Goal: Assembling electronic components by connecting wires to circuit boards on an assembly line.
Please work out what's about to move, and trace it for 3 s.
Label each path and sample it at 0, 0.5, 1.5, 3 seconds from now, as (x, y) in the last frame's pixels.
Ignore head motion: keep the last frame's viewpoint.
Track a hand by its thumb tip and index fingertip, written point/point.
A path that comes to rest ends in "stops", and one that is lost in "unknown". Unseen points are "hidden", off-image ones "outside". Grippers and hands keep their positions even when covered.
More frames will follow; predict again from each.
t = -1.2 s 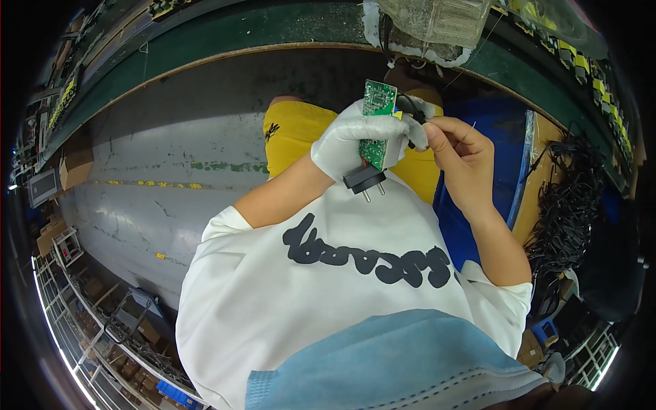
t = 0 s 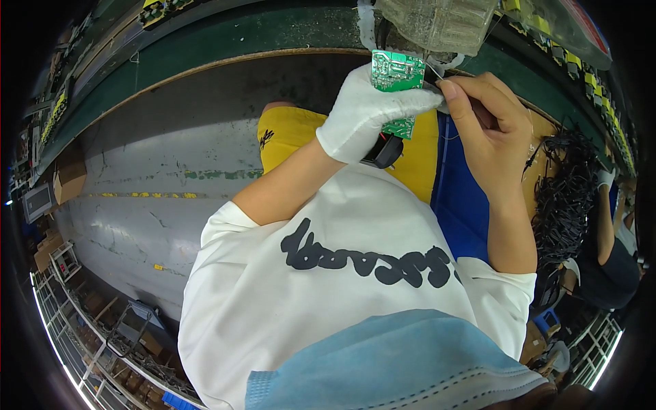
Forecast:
green circuit board with black plug and cable: (396, 94) (397, 92) (398, 88) (131, 22)
thin silver solder wire: (436, 72) (453, 77) (440, 76) hidden
left hand: (432, 97)/(430, 85) (434, 99)/(433, 87) (434, 88)/(440, 88) (140, 20)/outside
right hand: (446, 89)/(447, 85) (454, 86)/(455, 75) (456, 92)/(456, 85) (414, 143)/(410, 179)

